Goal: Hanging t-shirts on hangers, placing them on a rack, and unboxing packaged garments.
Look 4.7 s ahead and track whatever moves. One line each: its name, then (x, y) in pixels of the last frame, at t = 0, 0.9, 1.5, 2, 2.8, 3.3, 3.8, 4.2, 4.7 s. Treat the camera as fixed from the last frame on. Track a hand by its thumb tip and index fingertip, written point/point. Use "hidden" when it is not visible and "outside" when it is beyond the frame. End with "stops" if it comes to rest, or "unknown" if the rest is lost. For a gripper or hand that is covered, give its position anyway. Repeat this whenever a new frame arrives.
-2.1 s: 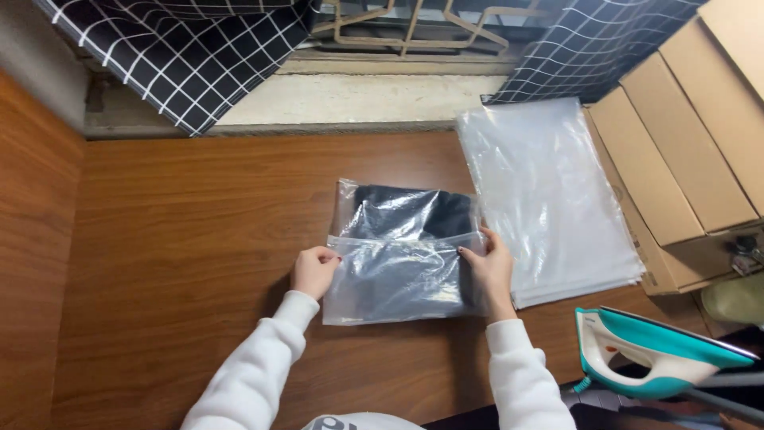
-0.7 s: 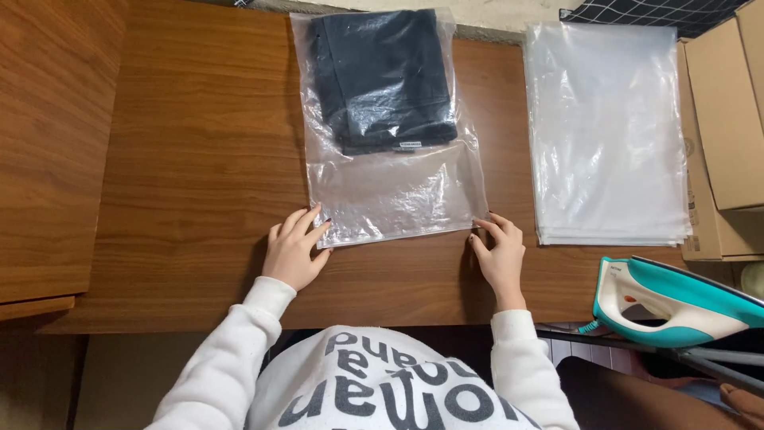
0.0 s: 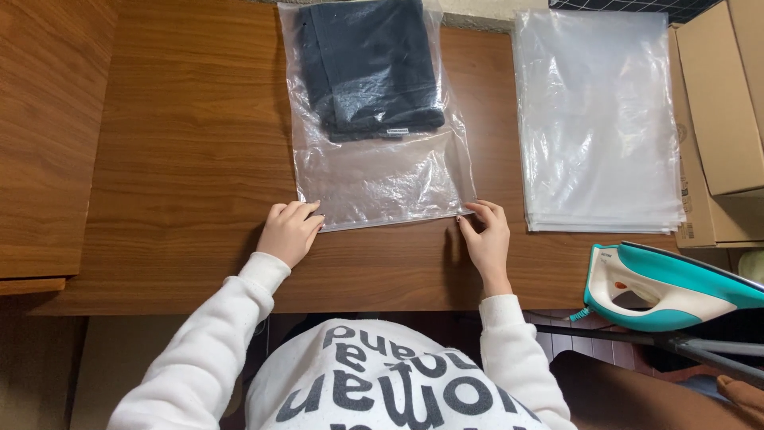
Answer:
clear plastic zip bag: (376, 122) (375, 116) (383, 113) (407, 138) (415, 168) (416, 162) (418, 164) (358, 144) (349, 141)
black printed t-shirt: (370, 69) (370, 69) (373, 67) (379, 101) (393, 126) (391, 120) (405, 138) (450, 197) (459, 209)
left hand: (320, 226)/(319, 221) (356, 217)/(351, 214) (386, 200)/(377, 208) (471, 248)/(465, 257) (338, 80)/(331, 78) (336, 76)/(335, 79) (322, 72)/(324, 73) (256, 62)/(256, 63) (318, 117)/(292, 87)
right hand: (459, 219)/(466, 205) (464, 218)/(473, 205) (398, 215)/(397, 208) (434, 173)/(444, 163) (432, 139)/(445, 156) (405, 126)/(425, 134) (429, 136)/(448, 146) (487, 202)/(500, 200) (498, 214)/(512, 209)

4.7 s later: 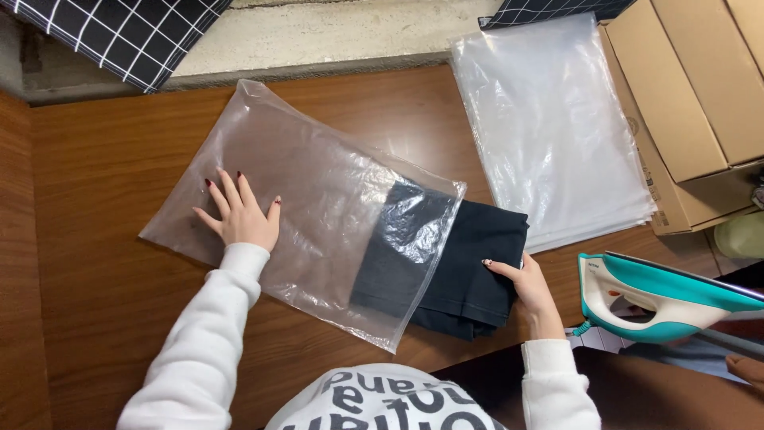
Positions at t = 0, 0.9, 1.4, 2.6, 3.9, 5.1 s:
clear plastic zip bag: (313, 215) (245, 195) (242, 201) (423, 162) (566, 116) (558, 125)
black printed t-shirt: (442, 260) (473, 291) (468, 295) (468, 295) (478, 279) (373, 245)
left hand: (274, 203)/(240, 179) (204, 190)/(167, 176) (188, 263)/(162, 276) (347, 184)/(347, 186) (480, 215)/(466, 195) (336, 195)/(329, 188)
right hand: (482, 263)/(494, 250) (516, 288)/(526, 275) (407, 178)/(435, 162) (594, 109)/(594, 115) (541, 153)/(565, 142) (424, 251)/(445, 224)

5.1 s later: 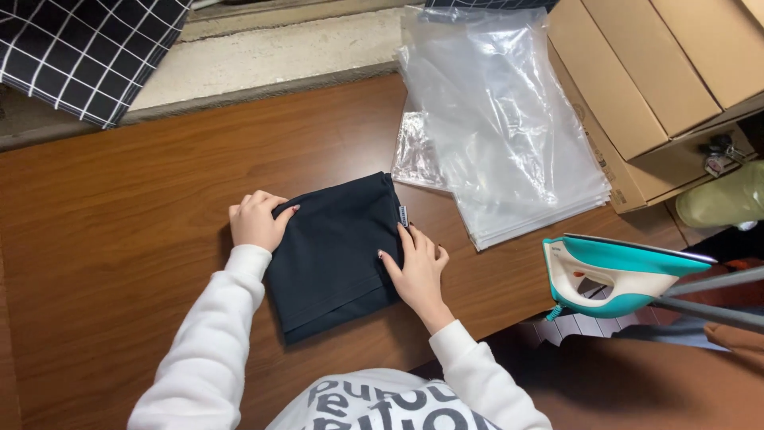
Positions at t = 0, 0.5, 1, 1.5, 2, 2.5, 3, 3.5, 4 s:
clear plastic zip bag: (489, 119) (494, 119) (502, 123) stops
black printed t-shirt: (337, 254) (329, 246) (315, 231) (311, 228) (328, 220) (317, 229) (301, 237) (273, 244) (277, 245)
left hand: (293, 209)/(286, 203) (273, 203)/(266, 196) (259, 192)/(231, 175) (298, 286)/(257, 258) (323, 261)/(290, 240) (266, 242)/(256, 236) (198, 260)/(196, 282) (112, 258)/(100, 258) (203, 272)/(170, 253)
right hand: (381, 254)/(400, 226) (435, 200)/(442, 186) (467, 190)/(482, 183) (332, 174)/(344, 152) (354, 178)/(364, 159) (261, 238)/(244, 240) (334, 226)/(345, 196) (352, 211)/(352, 179) (307, 215)/(311, 182)

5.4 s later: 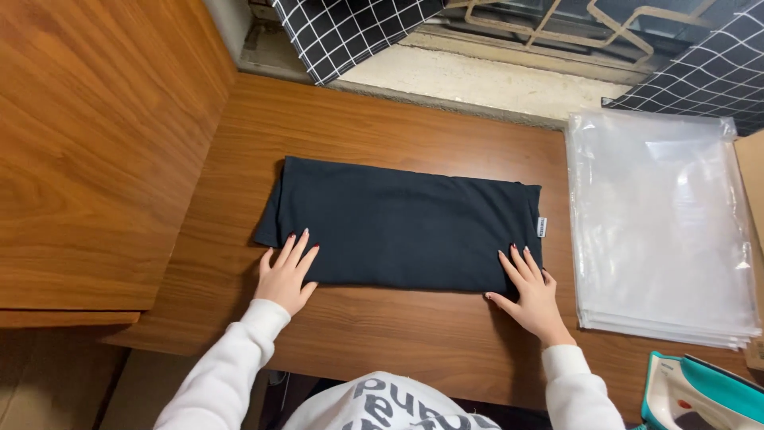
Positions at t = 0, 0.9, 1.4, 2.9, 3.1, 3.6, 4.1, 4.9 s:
black printed t-shirt: (403, 227) (413, 334) (410, 269) (406, 278) (406, 278) (408, 293) (417, 299) (427, 272)
left hand: (315, 282)/(317, 249) (304, 333)/(289, 342) (325, 159)/(319, 161) (327, 292)/(303, 260) (320, 325)/(295, 291) (295, 307)/(302, 286) (294, 228)/(304, 221) (326, 127)/(302, 110)
right hand: (488, 294)/(498, 254) (549, 361)/(571, 380) (534, 181)/(538, 182) (487, 313)/(513, 289) (488, 346)/(513, 319) (509, 330)/(511, 304) (543, 268)/(540, 260) (534, 149)/(543, 144)

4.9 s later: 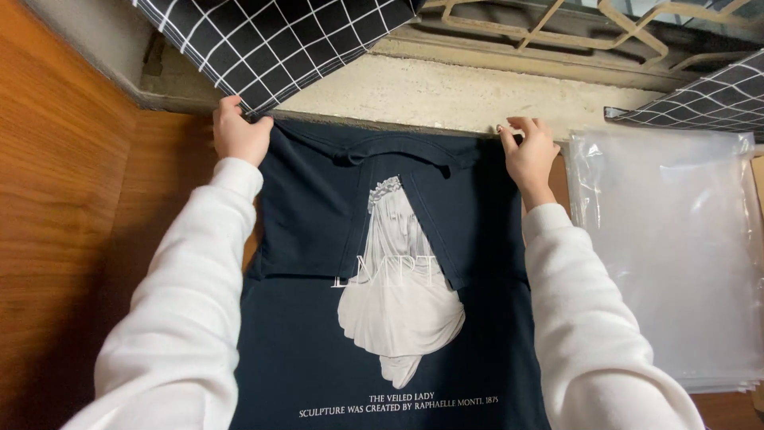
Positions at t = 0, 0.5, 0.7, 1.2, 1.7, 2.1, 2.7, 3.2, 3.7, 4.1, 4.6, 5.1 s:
black printed t-shirt: (392, 281) (382, 273) (382, 273) (382, 273) (382, 273) (382, 250) (379, 219) (377, 234) (376, 241) (378, 240) (383, 243) (384, 243)
left hand: (270, 120)/(240, 102) (306, 218)/(286, 189) (308, 255)/(286, 224) (298, 309)/(277, 278) (296, 299)/(283, 275) (314, 175)/(314, 155) (318, 83)/(311, 71) (351, 136)/(350, 111) (367, 148)/(357, 124) stops
right hand: (500, 131)/(509, 124) (465, 203)/(483, 175) (462, 248)/(482, 218) (450, 311)/(470, 283) (478, 296)/(486, 279) (458, 186)/(466, 160) (463, 99)/(467, 93) (438, 140)/(445, 119) (391, 185)/(403, 163) (391, 173)/(406, 168) (561, 161)/(567, 150) (611, 182)/(617, 171)

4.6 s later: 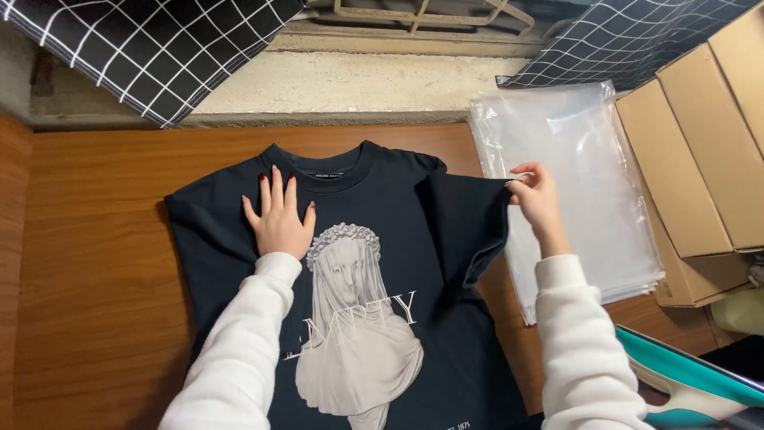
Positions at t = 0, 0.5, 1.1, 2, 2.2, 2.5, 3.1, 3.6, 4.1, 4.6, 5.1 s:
left hand: (312, 204)/(294, 180) (312, 203)/(295, 179) (378, 202)/(364, 175) (391, 204)/(378, 178) (392, 205)/(378, 178) (392, 204)/(377, 178) (357, 208)/(346, 189) (306, 228)/(281, 221) (260, 225)/(251, 227) (1, 307)/outside (147, 284)/(109, 263)
right hand: (511, 185)/(514, 173) (557, 193)/(561, 181) (514, 248)/(514, 236) (463, 205)/(479, 180) (510, 222)/(532, 202) (472, 219)/(491, 193) (425, 203)/(443, 181) (326, 208)/(340, 179) stops

